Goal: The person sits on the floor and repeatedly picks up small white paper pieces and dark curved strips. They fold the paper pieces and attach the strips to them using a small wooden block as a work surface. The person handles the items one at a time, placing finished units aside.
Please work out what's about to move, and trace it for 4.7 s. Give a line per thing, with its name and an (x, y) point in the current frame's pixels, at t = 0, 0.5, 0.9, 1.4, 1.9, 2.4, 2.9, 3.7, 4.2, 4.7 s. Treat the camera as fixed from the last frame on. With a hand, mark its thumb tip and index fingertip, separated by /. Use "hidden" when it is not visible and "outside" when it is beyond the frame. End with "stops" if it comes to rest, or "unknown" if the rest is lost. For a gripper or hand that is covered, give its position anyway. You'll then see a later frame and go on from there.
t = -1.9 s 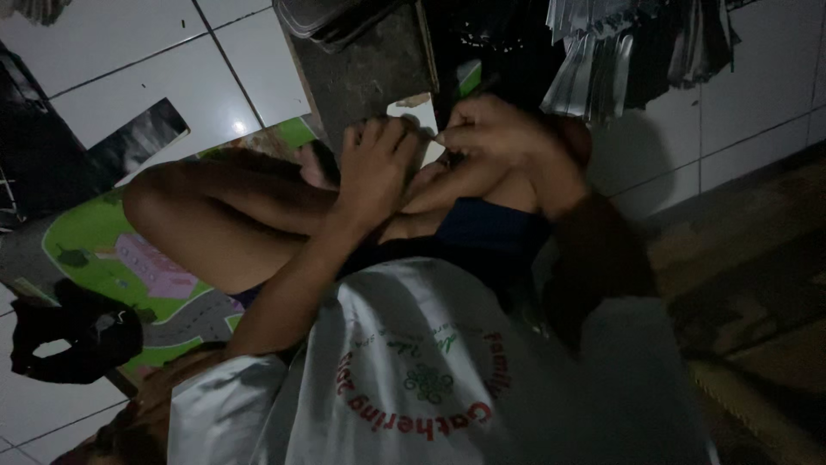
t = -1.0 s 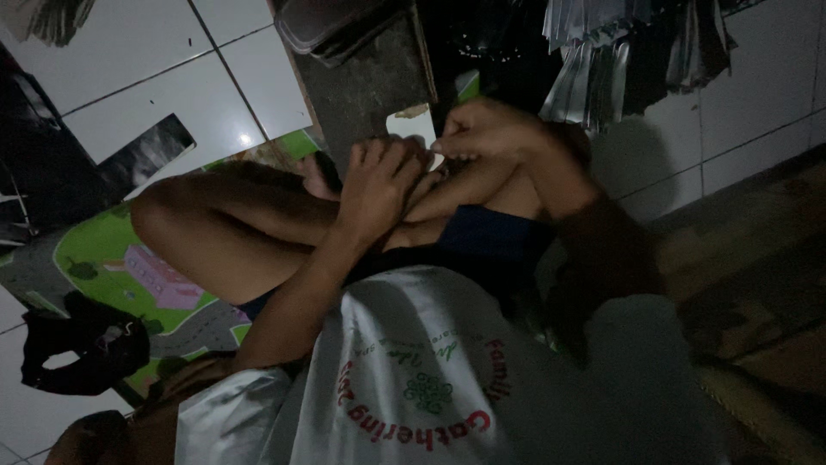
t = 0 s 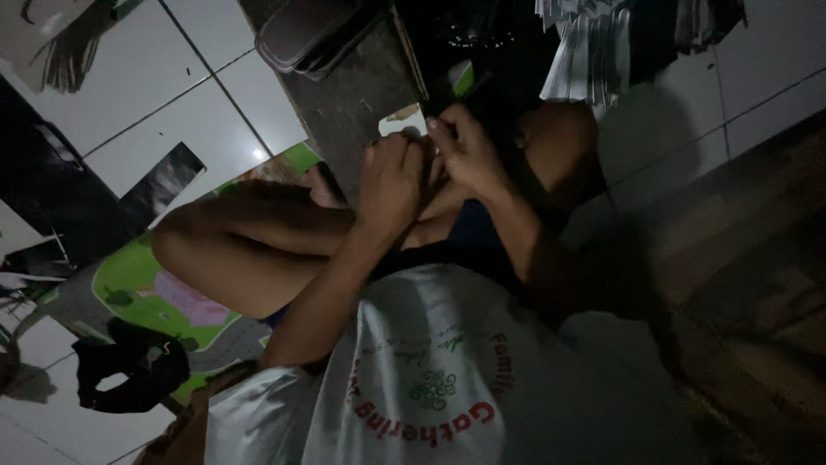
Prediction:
brown curved leather piece: (412, 133) (418, 136) (423, 139) (422, 141) (417, 144) (417, 144) (416, 148) (418, 155) (425, 176) outside
left hand: (435, 159)/(424, 148) (442, 165)/(427, 156) (443, 166)/(432, 155) (431, 163)/(424, 116) (421, 178)/(415, 156) (427, 179)/(417, 157) (426, 176)/(415, 159) (409, 178)/(407, 144) (418, 174)/(412, 142) (339, 123)/(334, 102)
right hand: (429, 120)/(435, 130) (442, 105)/(442, 121) (449, 93)/(444, 104) (448, 128)/(442, 132) (490, 109)/(505, 101) (455, 168)/(464, 140) (449, 176)/(459, 153) (527, 242)/(540, 229) (445, 205)/(443, 184) outside

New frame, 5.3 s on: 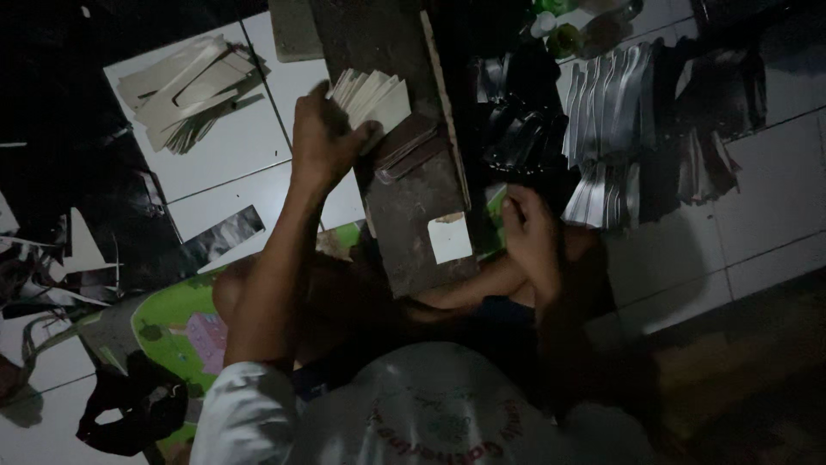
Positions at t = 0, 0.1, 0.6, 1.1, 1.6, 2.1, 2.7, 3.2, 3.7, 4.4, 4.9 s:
stack of cream-backed brown pieces: (372, 102) (375, 102) (384, 79) (396, 75) (400, 70) (396, 92) stops
brown curved leather piece: hidden hidden hidden hidden hidden hidden (376, 72) (437, 233) (442, 233) (446, 229) (452, 228)
left hand: (374, 131)/(333, 98) (376, 131)/(341, 92) (373, 106)/(353, 48) (386, 105)/(365, 39) (374, 91)/(370, 37) (382, 105)/(389, 49) (365, 96)/(371, 56) (427, 237)/(442, 214) (445, 244)/(448, 229) (443, 246)/(449, 234) (448, 249)/(456, 234)
right hand: (506, 203)/(509, 189) (508, 209)/(510, 197) (507, 232)/(509, 220) (503, 241)/(505, 227) (501, 249)/(502, 236) (496, 253)/(496, 239) (500, 259)/(500, 247) (497, 246)/(494, 229) (468, 243)/(460, 228) (479, 236)/(472, 220) (472, 215)/(470, 223)

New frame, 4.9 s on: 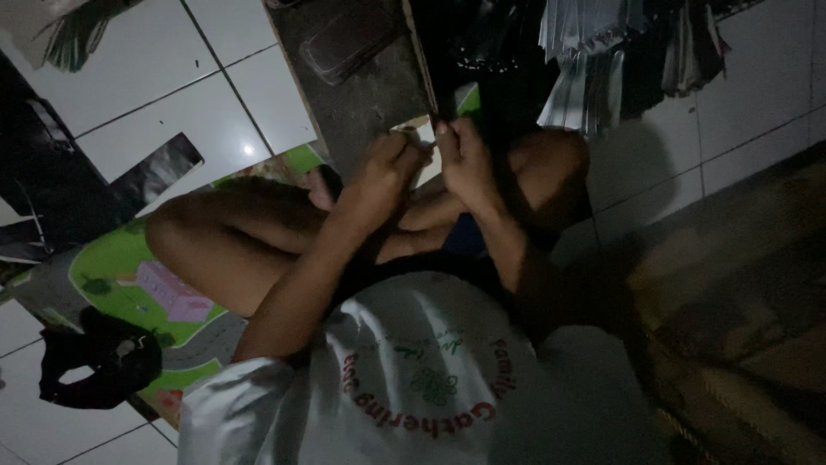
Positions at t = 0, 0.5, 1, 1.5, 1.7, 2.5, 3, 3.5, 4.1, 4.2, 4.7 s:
cream offcut strip: (432, 165) (444, 163) (443, 169) (452, 172) (452, 172) (453, 178) (455, 179) (456, 180) (453, 181) stops
left hand: (417, 165)/(425, 147) (421, 172)/(434, 154) (414, 164)/(422, 143) (429, 168)/(429, 142) (430, 169)/(429, 145) (433, 166)/(426, 145) (432, 164)/(430, 146) (434, 164)/(426, 150) (428, 164)/(430, 156) stops
right hand: (442, 127)/(440, 138) (455, 120)/(452, 129) (440, 154)/(443, 147) stops

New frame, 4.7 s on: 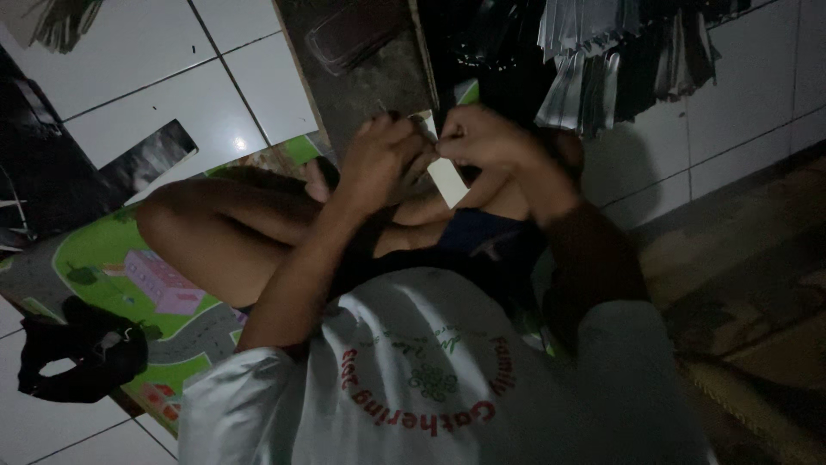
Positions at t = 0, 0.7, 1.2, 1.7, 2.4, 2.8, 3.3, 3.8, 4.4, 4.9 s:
cream offcut strip: (448, 182) (440, 182) (438, 184) (436, 184) (428, 183) (425, 187) (423, 172) (423, 173) (428, 159) (430, 158)
left hand: (428, 163)/(429, 149) (432, 161)/(422, 148) (433, 166)/(424, 146) (435, 163)/(427, 144) (431, 160)/(425, 147) (428, 162)/(426, 150) (425, 151)/(418, 136) (423, 158)/(425, 147) stops

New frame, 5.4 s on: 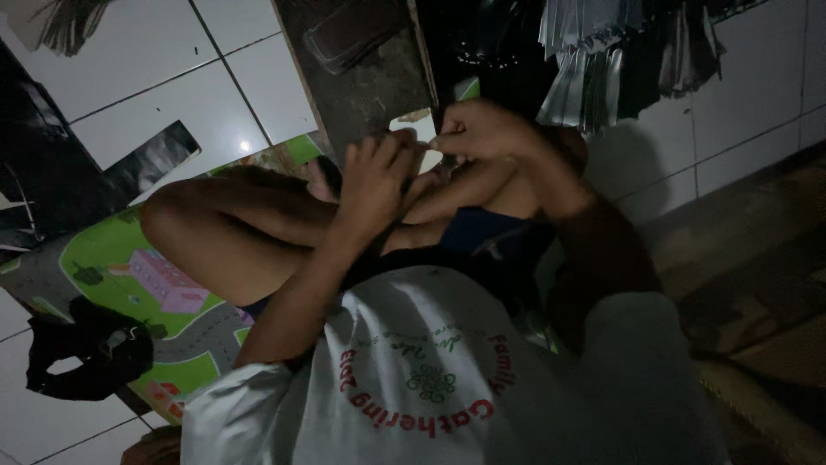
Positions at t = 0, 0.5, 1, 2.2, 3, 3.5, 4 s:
brown curved leather piece: (408, 136) (414, 144) (412, 139) (422, 156) (424, 149) stops
cream offcut strip: (430, 161) hidden hidden (485, 146) hidden hidden hidden
left hand: (428, 178)/(419, 145) (426, 179)/(425, 161) (427, 176)/(425, 155) (430, 182)/(424, 167) (424, 186)/(418, 163) (423, 179)/(416, 167) (421, 176)/(417, 159)
right hand: (433, 145)/(445, 143) (432, 151)/(446, 146) (433, 135)/(434, 137) (511, 114)/(502, 122) (494, 260)/(510, 244) (447, 171)/(462, 168) (449, 164)/(456, 167)

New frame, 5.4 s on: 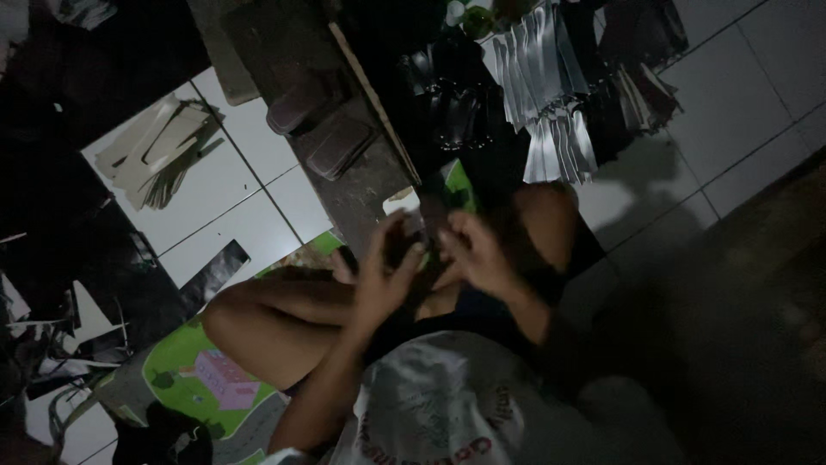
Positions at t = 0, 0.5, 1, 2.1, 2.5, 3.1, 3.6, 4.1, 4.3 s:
brown curved leather piece: (432, 220) (426, 137) hidden hidden hidden hidden hidden hidden hidden
brown curved leather piece: hidden hidden hidden (330, 138) (382, 209) (400, 218) stops
left hand: (418, 251)/(408, 219) outside/(485, 444) unknown
right hand: (445, 235)/(443, 223) (422, 149)/(426, 134) (494, 241)/(497, 226) (548, 248)/(554, 239) (520, 234)/(527, 217) (426, 221)/(413, 201) (437, 237)/(417, 217) (418, 203)/(422, 207) (424, 200)/(425, 207)

